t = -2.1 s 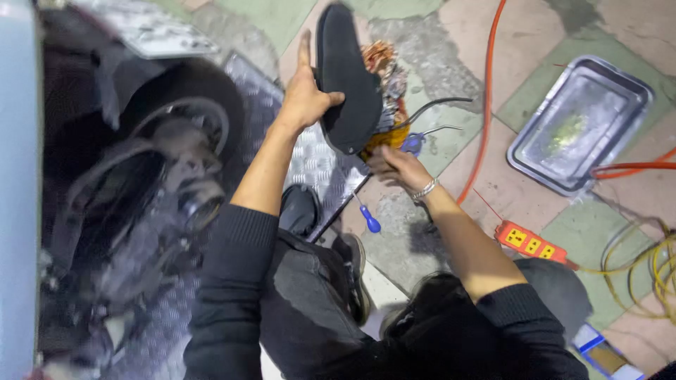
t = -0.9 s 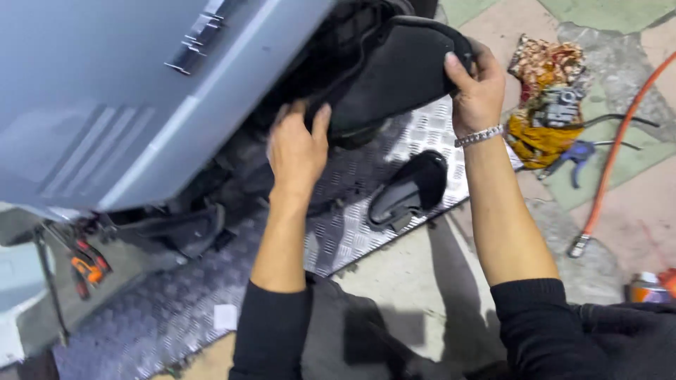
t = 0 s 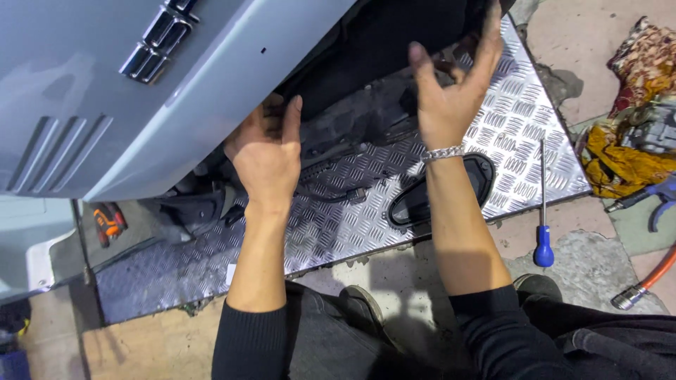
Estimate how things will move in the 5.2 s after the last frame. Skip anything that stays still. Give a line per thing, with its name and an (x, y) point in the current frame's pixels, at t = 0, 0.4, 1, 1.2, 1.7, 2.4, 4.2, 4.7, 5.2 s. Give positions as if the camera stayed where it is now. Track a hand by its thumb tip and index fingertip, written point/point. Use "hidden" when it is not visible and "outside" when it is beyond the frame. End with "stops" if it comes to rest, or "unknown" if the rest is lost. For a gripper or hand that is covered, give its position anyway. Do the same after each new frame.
black foam air filter: (382, 42) (370, 56) (365, 46) (382, 32) (384, 40) (360, 63) stops
left hand: (295, 101)/(280, 104) (297, 89)/(267, 99) (357, 68)/(309, 47) (366, 34)/(329, 14) (346, 30)/(322, 26) (338, 143)/(309, 116) unknown
right hand: (409, 45)/(496, 6) (395, 41)/(485, 3) (367, 28)/outside (375, 27)/outside (448, 11)/outside (351, 74)/(417, 24) outside (618, 278)/(615, 256) (572, 233)/(581, 224)

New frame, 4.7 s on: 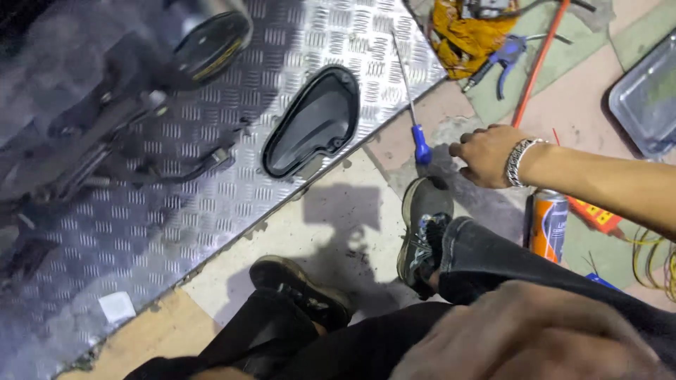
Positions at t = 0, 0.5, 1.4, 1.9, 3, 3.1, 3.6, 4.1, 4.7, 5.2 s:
black plastic air filter cover: (314, 121) (314, 121) (330, 145) (168, 42) outside outside outside outside outside outside
left hand: (456, 360)/(452, 360) (337, 286)/(330, 261) (277, 232)/(247, 189) outside/(27, 184) outside outside outside outside outside outside
right hand: (470, 173)/(464, 151) (423, 143)/(428, 129) (370, 83)/(370, 68) outside outside outside outside unknown

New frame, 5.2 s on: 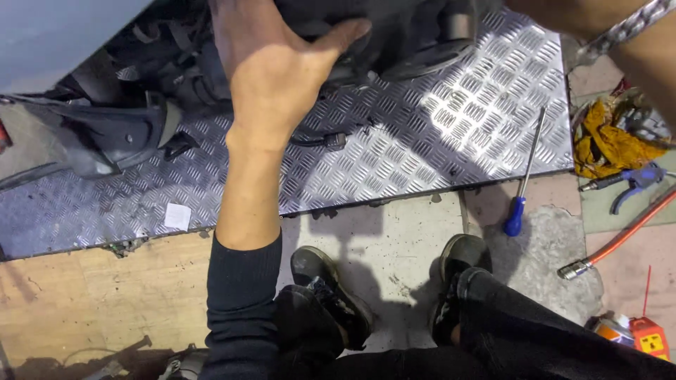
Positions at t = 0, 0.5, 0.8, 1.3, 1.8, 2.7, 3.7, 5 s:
black plastic air filter cover: (391, 13) outside outside outside stops
blue-handled screwdriver: (525, 182) (525, 182) (525, 182) (544, 177) (555, 119) (630, 110) outside hidden
small dark screw: hidden hidden hidden hidden (446, 112) (478, 94) outside outside
left hand: (366, 27)/outside (361, 137)/(345, 142) (376, 156)/(358, 129) (381, 138)/(381, 135) (435, 99)/(441, 103) (472, 86)/(482, 88) outside outside

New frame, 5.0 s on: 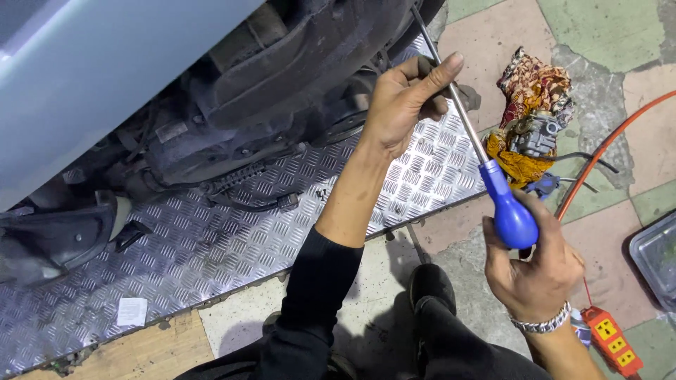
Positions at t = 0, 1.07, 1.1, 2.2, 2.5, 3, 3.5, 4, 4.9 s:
black plastic air filter cover: (312, 61) (312, 61) (312, 61) (321, 57) (299, 68) (284, 68) (294, 81) (294, 64) (294, 64)
blue-handled screwdriver: (478, 150) (488, 139) (489, 141) (492, 138) (493, 145) (494, 142) (494, 144) (474, 193) (468, 189)
left hand: (451, 71)/(441, 85) (460, 90)/(465, 86) (459, 88)/(463, 86) (323, 100)/(329, 92) (279, 112)/(293, 116) (262, 110)/(286, 116) (272, 116)/(297, 128) (312, 139)/(328, 153) (335, 169)/(336, 175)
right hand: (493, 217)/(534, 192) (542, 207)/(520, 210) (528, 214)/(528, 193) (507, 206)/(538, 186) (510, 205)/(536, 196) (504, 192)/(527, 169) (505, 188)/(510, 180) (506, 247)/(509, 224) (498, 244)/(501, 218)

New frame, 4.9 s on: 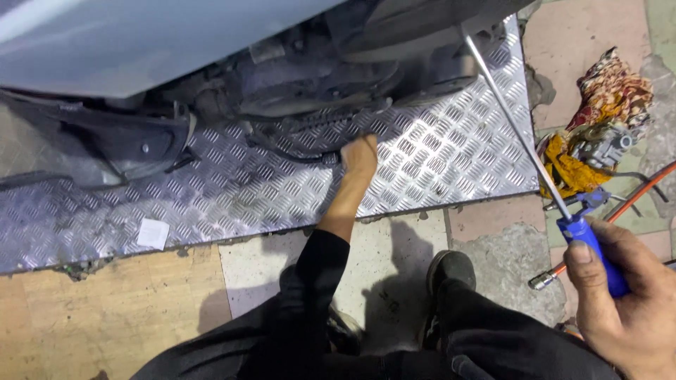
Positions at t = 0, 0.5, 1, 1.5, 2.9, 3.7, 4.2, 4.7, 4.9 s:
blue-handled screwdriver: (551, 188) (555, 183) (590, 165) (512, 204) (363, 210) (365, 202) (409, 201) (384, 215) (385, 206)
left hand: (370, 143)/(368, 149) (368, 140)/(369, 147) (413, 182)/(423, 170) (336, 83)/(338, 65) (314, 78)/(330, 62) (321, 125)/(342, 119) (322, 126)/(335, 124) (318, 112)/(332, 107) (298, 111)/(309, 108)
right hand: (575, 251)/(582, 225) (581, 242)/(588, 219) (634, 229)/(638, 203) (522, 276)/(532, 257) (368, 264)/(369, 243) (394, 250)/(364, 240) (429, 287)/(423, 266) (411, 281)/(373, 272) (378, 292)/(405, 267)

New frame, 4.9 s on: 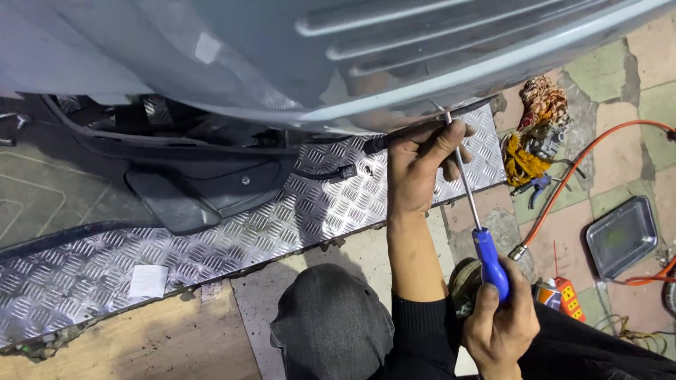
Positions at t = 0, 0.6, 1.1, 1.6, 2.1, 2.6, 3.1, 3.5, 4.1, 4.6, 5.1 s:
blue-handled screwdriver: (473, 211) (478, 217) (480, 211) (477, 209) (487, 211) (477, 215) (480, 259) (442, 270) (449, 267) stops
left hand: (457, 134)/(463, 132) (451, 127)/(466, 127) (450, 120)/(465, 123) (451, 121)/(457, 121) (456, 121)/(459, 118) (456, 121)/(459, 121) (475, 190)/(468, 195) (377, 179)/(370, 170) (383, 176)/(369, 162) (380, 179)/(379, 172) (373, 177)/(374, 171)
right hand: (495, 283)/(502, 258) (515, 295)/(493, 268) (487, 287)/(503, 254) (496, 268)/(496, 249) (492, 277)/(497, 256) (495, 261)/(491, 258) (476, 293)/(477, 293) (454, 295)/(459, 292) (465, 293)/(465, 290) stops

